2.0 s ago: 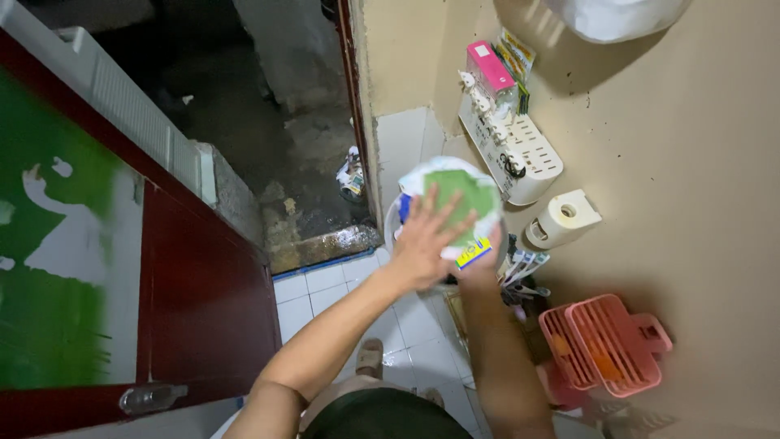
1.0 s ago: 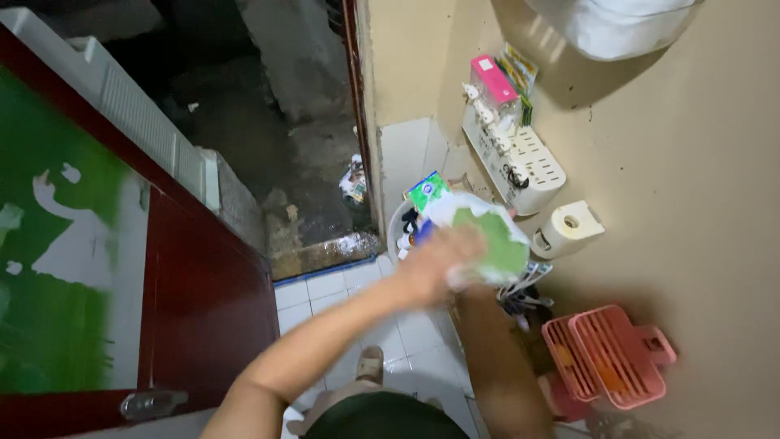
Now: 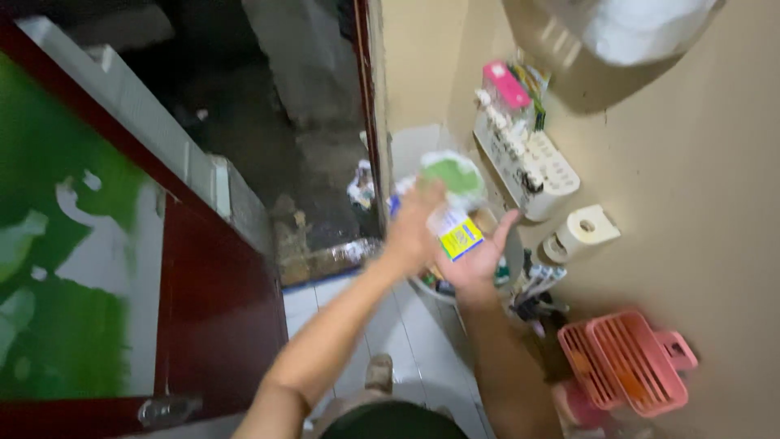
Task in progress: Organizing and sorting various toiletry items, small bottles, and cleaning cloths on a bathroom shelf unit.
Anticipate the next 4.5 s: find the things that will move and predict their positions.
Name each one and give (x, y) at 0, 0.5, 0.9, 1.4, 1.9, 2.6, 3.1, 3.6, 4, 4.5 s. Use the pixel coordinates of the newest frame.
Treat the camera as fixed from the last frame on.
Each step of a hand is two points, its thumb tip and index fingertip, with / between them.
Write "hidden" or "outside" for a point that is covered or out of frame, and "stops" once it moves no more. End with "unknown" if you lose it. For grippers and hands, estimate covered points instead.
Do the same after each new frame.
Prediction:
green, pink and blue cleaning cloth: (447, 180) (406, 191) (481, 233) (494, 243) (454, 181) (500, 236) (473, 212) (469, 223) (405, 159) (414, 152)
green, white and yellow sachet: (456, 232) (436, 212) (421, 208) (437, 196) (465, 234) (436, 190) (420, 186) (438, 190) (451, 193) (552, 84)
left hand: (448, 223)/(449, 192) (395, 184)/(415, 181) (450, 274)/(475, 240) (469, 268)/(474, 232) (460, 232)/(464, 198) (464, 268)/(496, 235) (462, 249)/(464, 203) (463, 255)/(473, 218) (410, 169)/(404, 155) (408, 149)/(406, 139)
right hand: (514, 209)/(462, 187) (444, 214)/(447, 195) (485, 205)/(464, 188) (507, 237)/(484, 215) (519, 213)/(485, 189) (522, 201)/(472, 176) (520, 199)/(453, 178) (529, 195)/(478, 187) (457, 198)/(462, 188) (574, 91)/(574, 93)

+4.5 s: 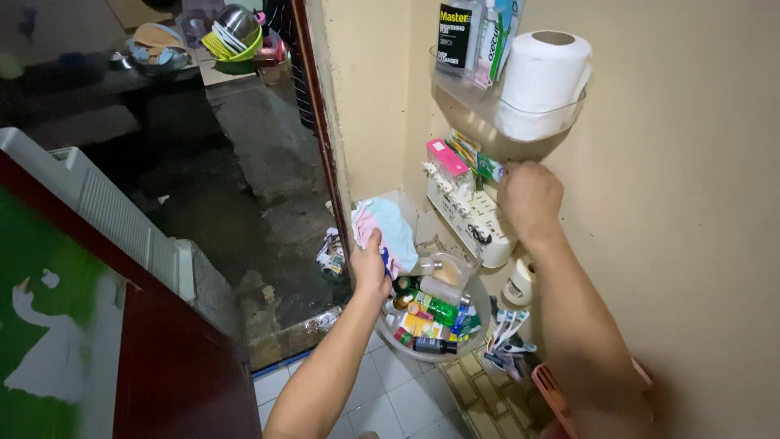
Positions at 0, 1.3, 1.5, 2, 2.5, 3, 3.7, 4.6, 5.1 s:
green, pink and blue cleaning cloth: (384, 232) (404, 222) (414, 216) (367, 260) (369, 312) (373, 321) (435, 282) (448, 301) (441, 289)
green, white and yellow sachet: (490, 169) (460, 141) hidden hidden hidden hidden hidden hidden hidden
frosted bottle with silver cap: (441, 290) (441, 290) (441, 290) (441, 290) (445, 301) (438, 299) (458, 272) (463, 263) (453, 271)
left hand: (378, 230)/(375, 221) (392, 216)/(395, 208) (389, 206)/(406, 198) (351, 251)/(366, 245) (362, 305)/(363, 299) (367, 314)/(372, 314) (433, 299)/(425, 277) (448, 334)/(427, 294) (439, 315)/(430, 287)
right hand: (508, 173)/(508, 175) (462, 156)/(470, 148) (463, 168)/(472, 147) (452, 311)/(453, 299) (452, 317)/(466, 296) (436, 304)/(451, 290) (458, 276)/(449, 265) (470, 257)/(442, 263) (472, 257)/(446, 260)

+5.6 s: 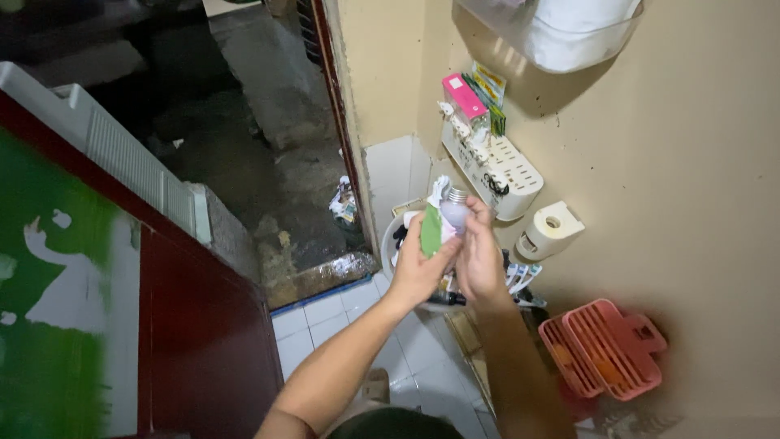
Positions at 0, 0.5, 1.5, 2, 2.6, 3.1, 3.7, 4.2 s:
green, pink and blue cleaning cloth: (433, 222) (443, 210) (429, 170) (425, 197) (420, 187) (434, 227) (405, 166) outside
frosted bottle with silver cap: (453, 213) (459, 222) (435, 222) (446, 227) (438, 220) (460, 199) (442, 167) outside
left hand: (451, 238)/(442, 217) (433, 217)/(430, 183) (416, 165)/(438, 173) (425, 208)/(432, 203) (428, 209)/(426, 196) (440, 253)/(429, 204) (407, 167)/(420, 165) outside
right hand: (472, 219)/(464, 200) (471, 220)/(477, 187) (451, 227)/(476, 191) (451, 229)/(456, 209) (461, 236)/(455, 214) (470, 213)/(475, 184) (433, 178)/(451, 124) outside

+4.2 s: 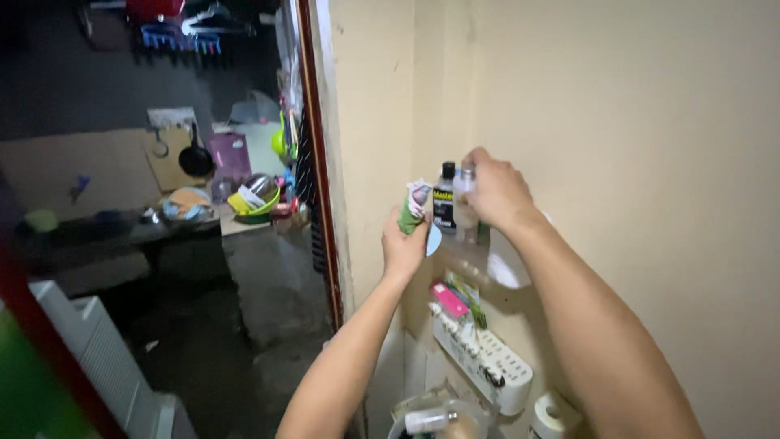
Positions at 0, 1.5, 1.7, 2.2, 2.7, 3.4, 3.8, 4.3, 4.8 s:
green, pink and blue cleaning cloth: (417, 212) (379, 421) (382, 406) (390, 379) (428, 423) (413, 416) (401, 415) (409, 407) (416, 400)
whitish bottle with silver cap: (428, 420) (422, 407) (415, 393) (427, 412) (450, 418) (431, 418) (430, 421) (416, 403) outside
left hand: (425, 216)/(418, 211) (366, 406)/(371, 404) (363, 392)/(378, 388) (397, 381)/(389, 387) outside/(426, 412) (400, 409)/(411, 402) (401, 413)/(403, 401) (425, 414)/(407, 391) (420, 395)/(412, 384)
right hand: (462, 197)/(467, 164) (434, 429)/(434, 401) (424, 418)/(434, 389) (424, 434)/(443, 405) outside/(442, 406) outside/(430, 400) (433, 435)/(433, 395) (437, 412)/(426, 379) (446, 414)/(430, 393)

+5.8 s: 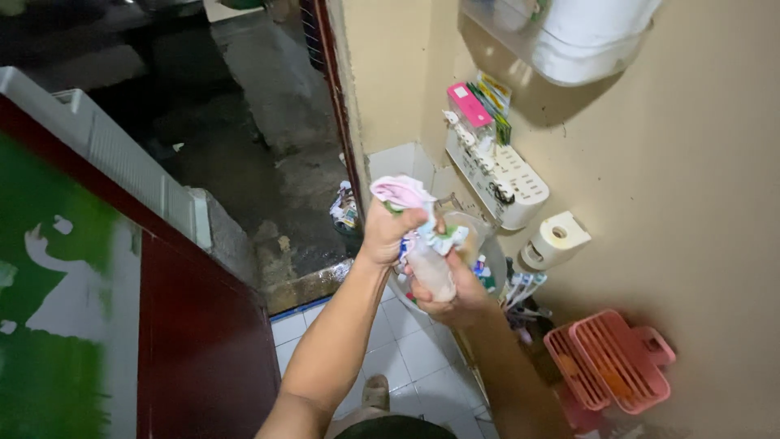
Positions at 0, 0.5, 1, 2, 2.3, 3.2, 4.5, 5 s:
green, pink and blue cleaning cloth: (408, 204) (427, 196) (416, 202) (424, 222) (423, 153) outside outside (388, 200)
whitish bottle with silver cap: (430, 268) (440, 247) (424, 200) (452, 193) (467, 126) outside outside outside
left hand: (425, 203)/(423, 191) (441, 203)/(427, 178) (425, 209)/(420, 185) (427, 204)/(434, 194) (440, 149)/(436, 127) outside outside (368, 180)/(379, 178)
right hand: (446, 243)/(410, 261) (459, 218)/(434, 232) (426, 234)/(454, 193) (438, 216)/(475, 162) (455, 145)/(481, 86) outside outside (463, 196)/(467, 177)

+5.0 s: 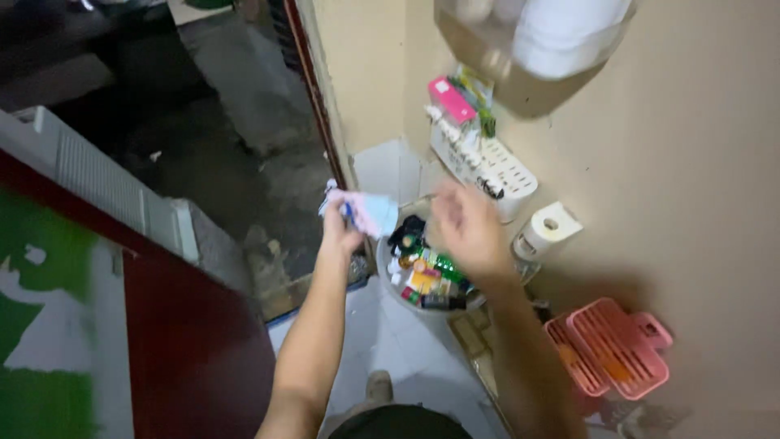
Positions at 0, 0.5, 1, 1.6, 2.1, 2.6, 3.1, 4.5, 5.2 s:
green, pink and blue cleaning cloth: (366, 212) (369, 267) (373, 264) (426, 225) (422, 229) (415, 257) (389, 255) (388, 227) (404, 229)
clear bag with beige sponge: (447, 229) (447, 223) (425, 225) (448, 248) (429, 263) (375, 247) (403, 290) (402, 317) (412, 311)
left hand: (343, 193)/(354, 191) (350, 254)/(368, 250) (363, 248)/(375, 248) (419, 244)/(424, 211) (422, 242)/(436, 219) (416, 271)/(432, 243) (376, 255)/(370, 223) (412, 251)/(420, 223) (406, 230)/(414, 207)
right hand: (440, 211)/(442, 191) (444, 235)/(478, 225) (428, 244)/(432, 232) (448, 249)/(432, 234) (446, 253)/(413, 239) (432, 286)/(433, 252) (446, 272)/(400, 254) (435, 260)/(407, 244) (446, 257)/(410, 252)

